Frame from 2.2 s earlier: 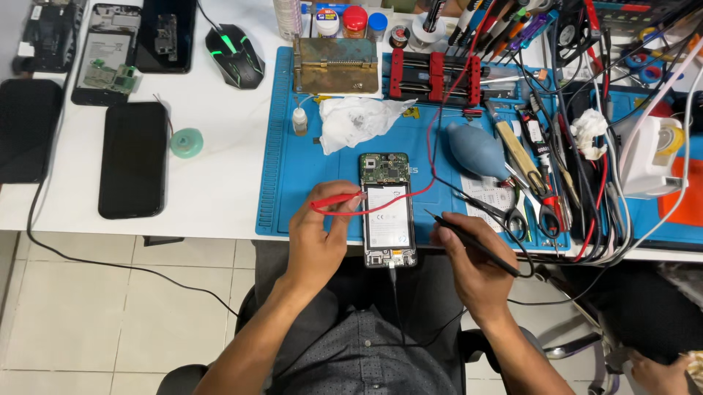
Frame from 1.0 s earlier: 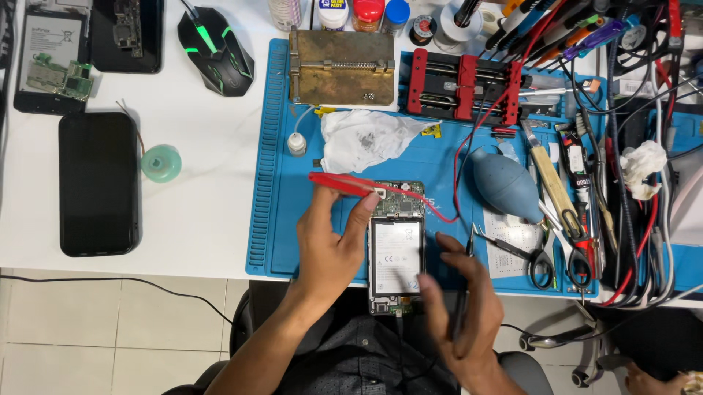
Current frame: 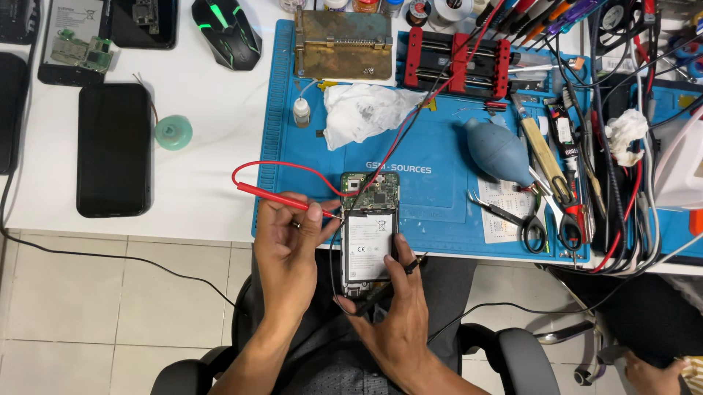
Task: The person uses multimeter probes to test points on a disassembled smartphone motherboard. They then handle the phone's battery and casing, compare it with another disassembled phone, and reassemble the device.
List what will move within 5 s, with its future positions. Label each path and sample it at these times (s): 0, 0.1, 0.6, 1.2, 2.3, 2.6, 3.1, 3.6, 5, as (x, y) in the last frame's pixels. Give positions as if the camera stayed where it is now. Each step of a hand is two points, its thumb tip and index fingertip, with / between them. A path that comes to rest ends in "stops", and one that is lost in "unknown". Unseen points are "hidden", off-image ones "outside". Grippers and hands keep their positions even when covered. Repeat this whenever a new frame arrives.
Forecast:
red multimeter probe: (282, 201) (281, 202) (287, 192) (295, 186) (323, 200) (322, 201) (322, 203) (304, 201) (322, 217)
black multimeter probe: (390, 283) (389, 285) (386, 278) (520, 225) (406, 225) (401, 213) (404, 223) (410, 249) (414, 226)
left hand: (316, 215)/(307, 212) (315, 216)/(306, 213) (321, 203)/(312, 199) (330, 199)/(322, 194) (345, 209)/(335, 198) (348, 209)/(341, 197) (346, 214)/(341, 205) (338, 213)/(324, 203) (346, 222)/(341, 213)
right hand: (340, 303)/(388, 265) (342, 297)/(389, 266) (337, 296)/(385, 254) (498, 239)/(478, 225) (400, 212)/(397, 190) (396, 216)/(398, 192) (393, 222)/(404, 206) (383, 236)/(382, 223) (379, 215)/(372, 219)

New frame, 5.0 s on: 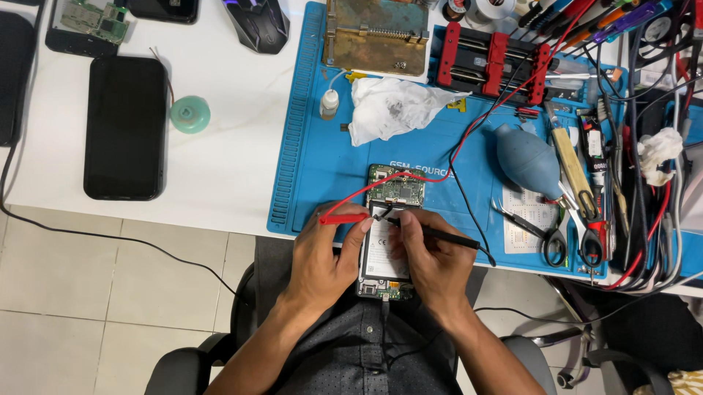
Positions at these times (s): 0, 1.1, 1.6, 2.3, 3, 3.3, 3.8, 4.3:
red multimeter probe: (345, 218) (343, 212) (345, 213) (352, 212) (358, 211) (357, 207) (349, 196) (353, 198)

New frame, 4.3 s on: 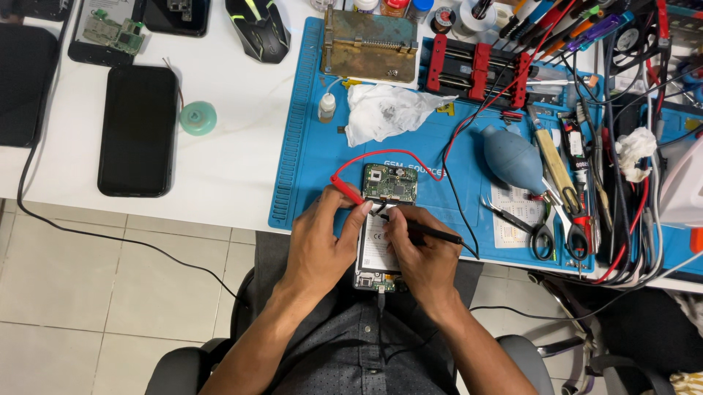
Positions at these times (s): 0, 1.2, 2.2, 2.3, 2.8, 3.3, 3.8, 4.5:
red multimeter probe: (348, 191) (354, 196) (350, 195) (350, 195) (355, 197) (363, 200) stops

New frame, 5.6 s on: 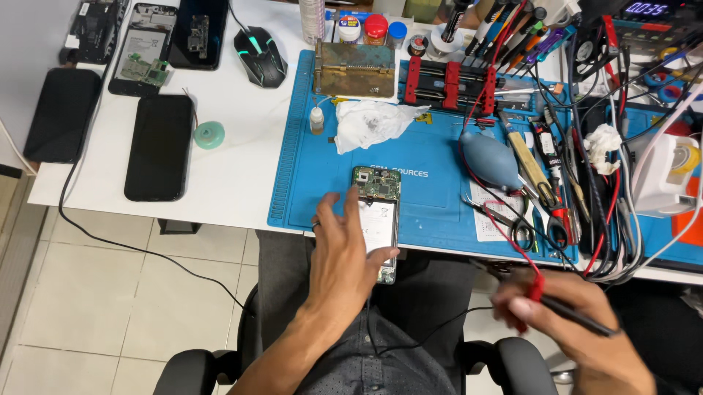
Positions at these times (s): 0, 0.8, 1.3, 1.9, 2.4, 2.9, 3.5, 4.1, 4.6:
red multimeter probe: (529, 304) (571, 311) (496, 282) stops
open smartphone with green motherboard and white battery: (375, 224) (307, 218) (356, 230) (382, 250) (380, 264) (379, 271) (385, 284) (373, 266) (382, 215)
left hand: (394, 255)/(357, 198) (285, 249)/(349, 223) (358, 250)/(353, 211) (384, 280)/(366, 224) (385, 271)/(368, 247) (383, 284)/(359, 262) (391, 301)/(365, 283) (373, 268)/(362, 252) (418, 267)/(378, 208)
right hand: (512, 310)/(498, 315) (561, 318)/(564, 311) (549, 328)/(562, 308) (374, 281)/(429, 203) (403, 269)/(425, 224) (408, 275)/(416, 248) (411, 284)/(416, 273) (400, 268)/(404, 248) (387, 265)/(403, 248)

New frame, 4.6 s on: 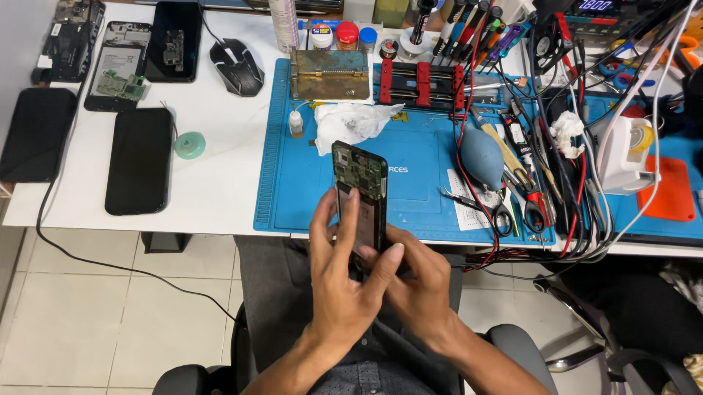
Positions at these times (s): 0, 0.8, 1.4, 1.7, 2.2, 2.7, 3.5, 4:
open smartphone with green motherboard and white battery: (360, 211) (316, 246) (340, 256) (353, 256) (346, 264) (328, 230) (345, 199) (328, 217)
small crumpled white tissue wad: (568, 134) (568, 134) (581, 119) (387, 211) (369, 189) (333, 265) (559, 136) (559, 136)
left hand: (397, 255)/(354, 201) (278, 254)/(322, 224) (299, 263)/(340, 230) (315, 265)/(351, 224) (312, 273)/(347, 225) (285, 236)/(349, 214) (363, 226)/(294, 173) (319, 223)/(298, 182)
right hand: (369, 258)/(382, 241) (499, 112)/(496, 106) (588, 119)/(586, 110) (406, 231)/(405, 223) (377, 210)/(369, 202) (360, 299)/(334, 286) (371, 272)/(381, 235) (361, 272)/(352, 242)

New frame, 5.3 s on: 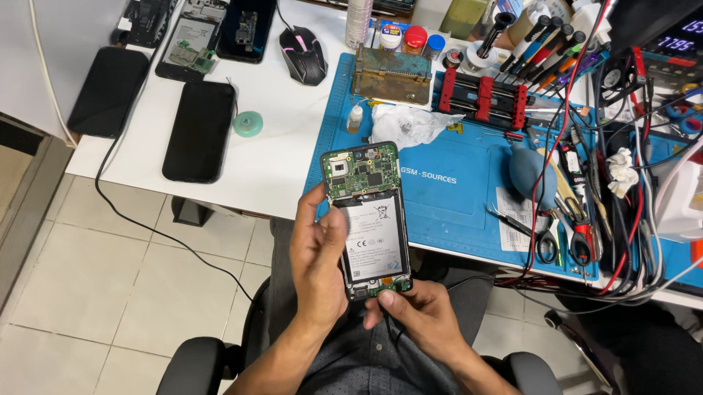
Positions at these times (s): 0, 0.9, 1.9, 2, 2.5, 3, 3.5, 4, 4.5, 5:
open smartphone with green motherboard and white battery: (368, 222) (412, 237) (416, 228) (417, 230) (425, 232) (452, 231) (454, 268) (426, 292) (512, 270) (503, 244)
loose green circuit board: (191, 57) (170, 54) (213, 106) stops
open phone chassis with battery, no motherboard: (191, 39) (191, 39) (193, 27) (195, 26) (190, 32) (307, 94) (339, 199) (360, 272) (376, 325) (358, 317)
left hand: (337, 222)/(337, 190) (240, 70)/(214, 47) (214, 56)/(168, 34) (218, 56)/(169, 29) (217, 63)/(165, 21) (298, 69)/(294, 57) (419, 318)/(414, 326) (414, 347)/(427, 329) (374, 341)/(373, 315) (362, 331)/(360, 308)
right hand: (383, 300)/(369, 312) (418, 274)/(412, 254) (423, 256)/(421, 244) (425, 258)/(423, 245) (430, 261)/(430, 249) (459, 263)/(456, 251) (450, 301)/(448, 284) (433, 324)/(427, 317) (522, 311)/(518, 279) (535, 281)/(503, 211)

